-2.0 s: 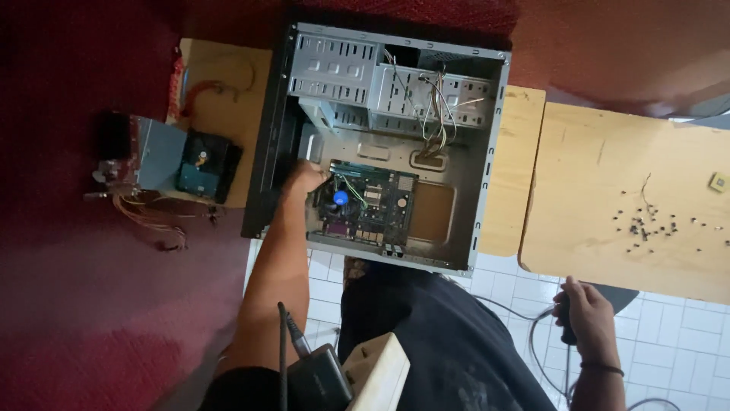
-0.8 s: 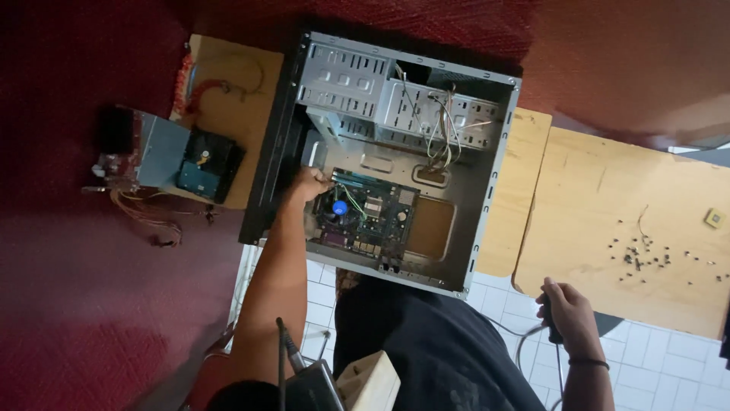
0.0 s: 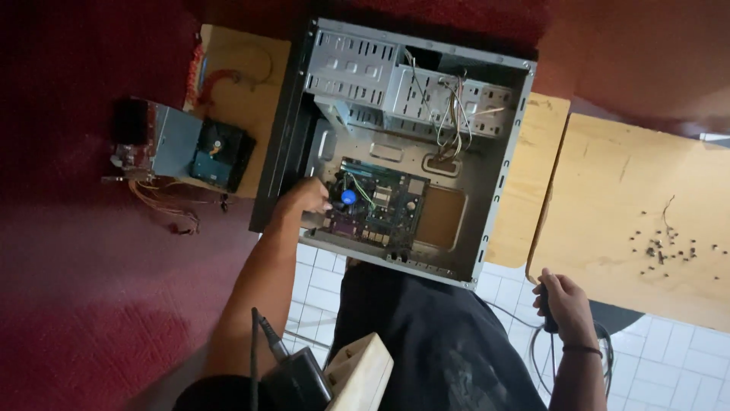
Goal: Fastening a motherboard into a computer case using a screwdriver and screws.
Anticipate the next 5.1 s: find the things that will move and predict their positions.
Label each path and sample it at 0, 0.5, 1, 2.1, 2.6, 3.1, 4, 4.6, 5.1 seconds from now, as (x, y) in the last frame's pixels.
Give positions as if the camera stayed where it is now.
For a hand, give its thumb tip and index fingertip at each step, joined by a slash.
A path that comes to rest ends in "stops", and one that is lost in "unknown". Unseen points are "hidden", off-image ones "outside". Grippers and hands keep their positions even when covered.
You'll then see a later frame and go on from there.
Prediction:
black screwdriver with red cap: (550, 320) (548, 318) (549, 325) (554, 334) (541, 327) (541, 315) (532, 330) (543, 330) (602, 288)
motherboard with blue-centred fan: (375, 208) (379, 208) (379, 211) (379, 209) (380, 209) (386, 214) (380, 212) (376, 213) (391, 210)
left hand: (325, 210)/(324, 206) (327, 210)/(331, 203) (329, 214)/(327, 212) (330, 218)/(326, 207) (340, 214)/(332, 211) (351, 219)/(342, 206) (350, 217)/(332, 200) (336, 199)/(321, 203) (316, 203)/(310, 207)
right hand: (549, 273)/(538, 286) (550, 273)/(538, 286) (546, 278)/(534, 297) (549, 289)/(541, 309) (536, 279)/(527, 301) (533, 269)/(523, 286) (528, 293)/(529, 299) (557, 294)/(554, 299) (605, 278)/(605, 276)

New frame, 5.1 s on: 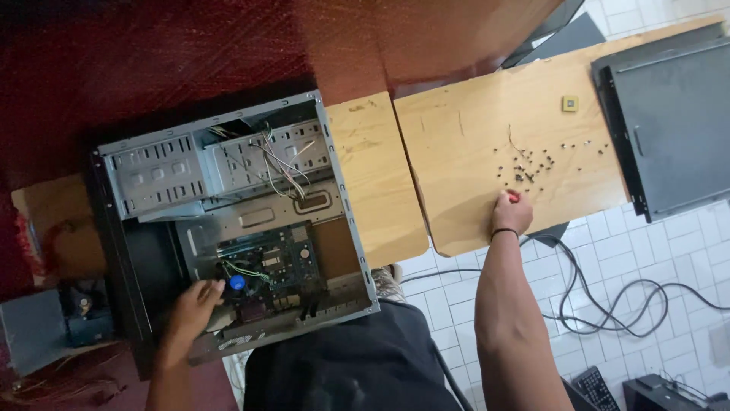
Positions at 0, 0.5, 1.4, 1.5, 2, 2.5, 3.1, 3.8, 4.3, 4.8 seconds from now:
black screwdriver with red cap: (509, 205) (519, 200) (512, 184) (510, 187) (503, 201) (517, 153) (484, 202) (254, 328) (204, 311) (189, 316)
small screw: hidden hidden hidden hidden hidden hidden hidden (249, 319) (191, 302) (167, 300)
left hand: (219, 287)/(220, 291) (217, 299)/(216, 298) (189, 310)/(192, 310) (191, 310)/(194, 308) (200, 304)/(197, 293) (176, 331)/(176, 331) (220, 312)/(218, 298) (259, 314)/(262, 314) (185, 303)/(204, 314) (141, 301)/(166, 301)
right hand: (505, 196)/(506, 194) (516, 191)/(513, 191) (508, 171)/(508, 176) (510, 176)/(509, 181) (509, 176)/(506, 175) (510, 144)/(514, 145) (471, 164)/(469, 172) (240, 346)/(234, 332) (197, 307)/(186, 296) (216, 319)/(231, 286)

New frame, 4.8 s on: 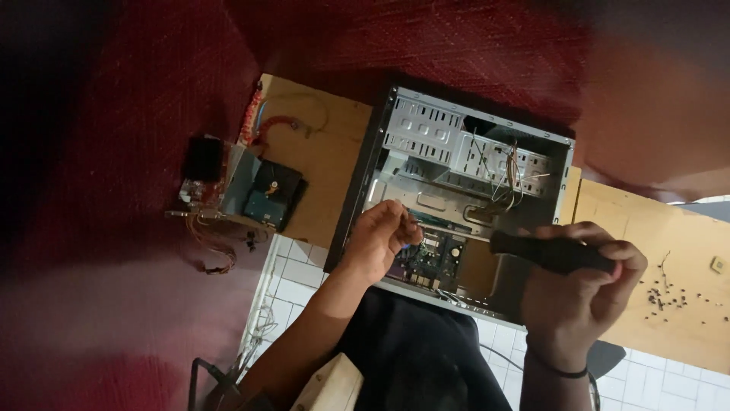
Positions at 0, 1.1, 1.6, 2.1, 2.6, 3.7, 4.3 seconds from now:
black screwdriver with red cap: (525, 248) (510, 270) (499, 261) (503, 258) (493, 256) (483, 256) (493, 251)
small screw: (408, 220) (414, 213) (396, 200) (404, 193) (401, 188) (404, 185) (407, 188)
left hand: (393, 208)/(402, 220) (409, 204)/(416, 213) (380, 188)/(392, 194) (396, 186)/(401, 188) (391, 179)/(401, 190) (397, 176)/(407, 184) (399, 179)/(409, 183)
right hand: (606, 266)/(605, 250) (543, 304)/(583, 303) (531, 286)/(554, 276) (530, 291)/(560, 281) (510, 288)/(546, 281) (491, 287)/(526, 275) (512, 283)/(539, 267)

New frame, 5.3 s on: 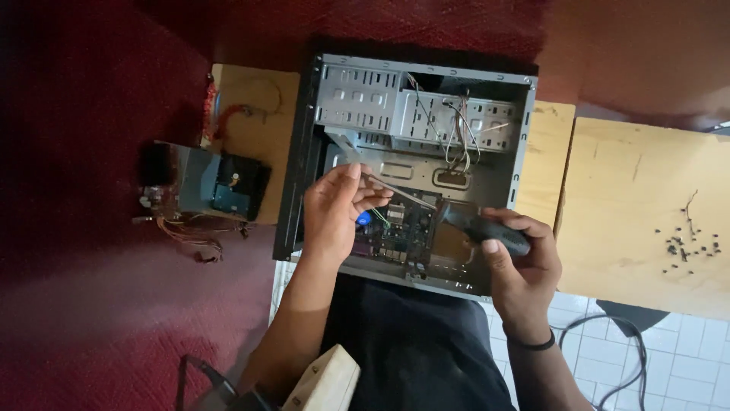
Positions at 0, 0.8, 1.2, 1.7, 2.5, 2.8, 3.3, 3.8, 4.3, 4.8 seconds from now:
black screwdriver with red cap: (462, 219) (481, 193) (413, 157) (361, 162) (353, 163) (357, 164) (349, 162) (353, 157) stops
motherboard with blue-centred fan: (391, 228) (391, 228) (397, 217) (388, 215) (388, 215) (385, 214) (385, 214) (394, 216) stops
small screw: (364, 172) (389, 167) (350, 158) (333, 170) (329, 175) (333, 176) hidden hidden hidden hidden
left hand: (353, 169)/(367, 170) (314, 156)/(369, 151) (393, 225)/(372, 206) (386, 225)/(361, 203) (385, 222)/(364, 208) (382, 221)/(361, 205) (385, 221)/(363, 203) (393, 227)/(367, 205) (387, 220)/(366, 201) (361, 169)/(354, 156)
right hand: (483, 240)/(505, 226) (513, 214)/(527, 193) (418, 165)/(433, 144) (365, 166)/(361, 150) (358, 168)/(351, 153) (361, 170)/(352, 153) (350, 170)/(343, 154) (345, 163)/(364, 150) (338, 166)/(353, 147) (343, 167)/(352, 137)

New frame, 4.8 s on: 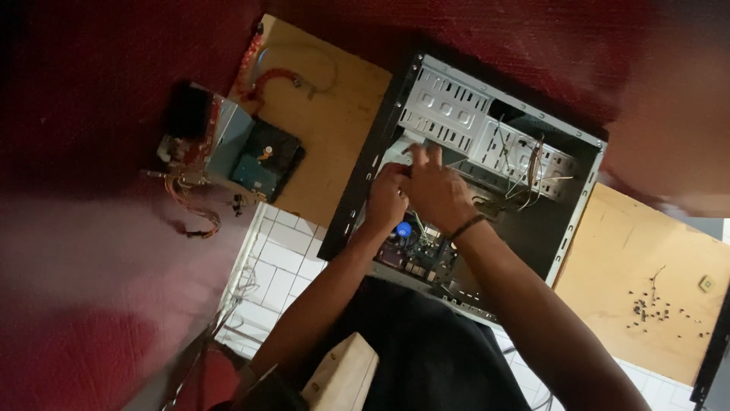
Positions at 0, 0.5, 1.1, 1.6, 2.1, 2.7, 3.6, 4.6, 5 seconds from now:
left hand: (410, 185)/(407, 170) (406, 184)/(416, 170) (402, 187)/(411, 174) (409, 185)/(418, 162) (410, 184)/(423, 169) (408, 185)/(420, 186) (406, 192)/(414, 176) (408, 198)/(408, 185) (409, 196)/(406, 184)
right hand: (399, 180)/(417, 152) (422, 180)/(416, 178) (409, 183)/(414, 167) (418, 180)/(422, 170) (407, 181)/(423, 173) (405, 180)/(421, 167) (405, 177)/(415, 165) (410, 166)/(428, 158) (413, 173)/(425, 151)

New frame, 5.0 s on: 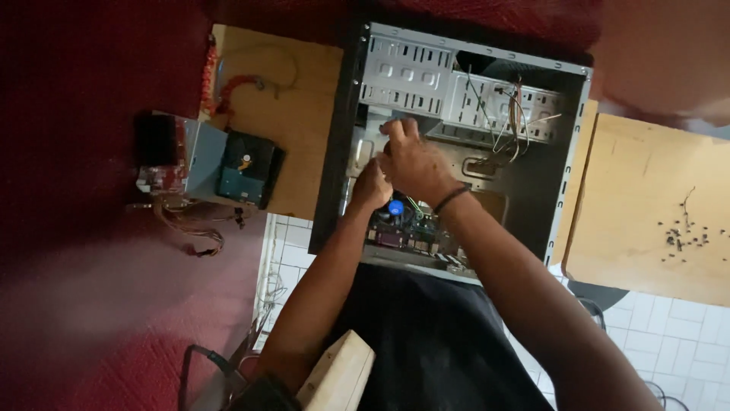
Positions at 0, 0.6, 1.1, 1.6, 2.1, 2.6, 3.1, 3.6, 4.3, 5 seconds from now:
left hand: (395, 178)/(389, 167) (384, 173)/(376, 161) (378, 174)/(380, 171) (377, 174)/(380, 168) (380, 171)/(383, 169) (380, 172)/(381, 166) (383, 165)/(387, 168) (377, 167)/(382, 165) (378, 173)/(375, 169) (378, 167)/(376, 169)
right hand: (384, 157)/(389, 133) (395, 161)/(399, 136) (391, 152)/(396, 129) (391, 156)/(407, 141) (379, 149)/(382, 130) (381, 153)/(390, 132) (384, 161)/(386, 149) (380, 158)/(384, 143) (383, 158)/(389, 142) (385, 159)/(396, 140)

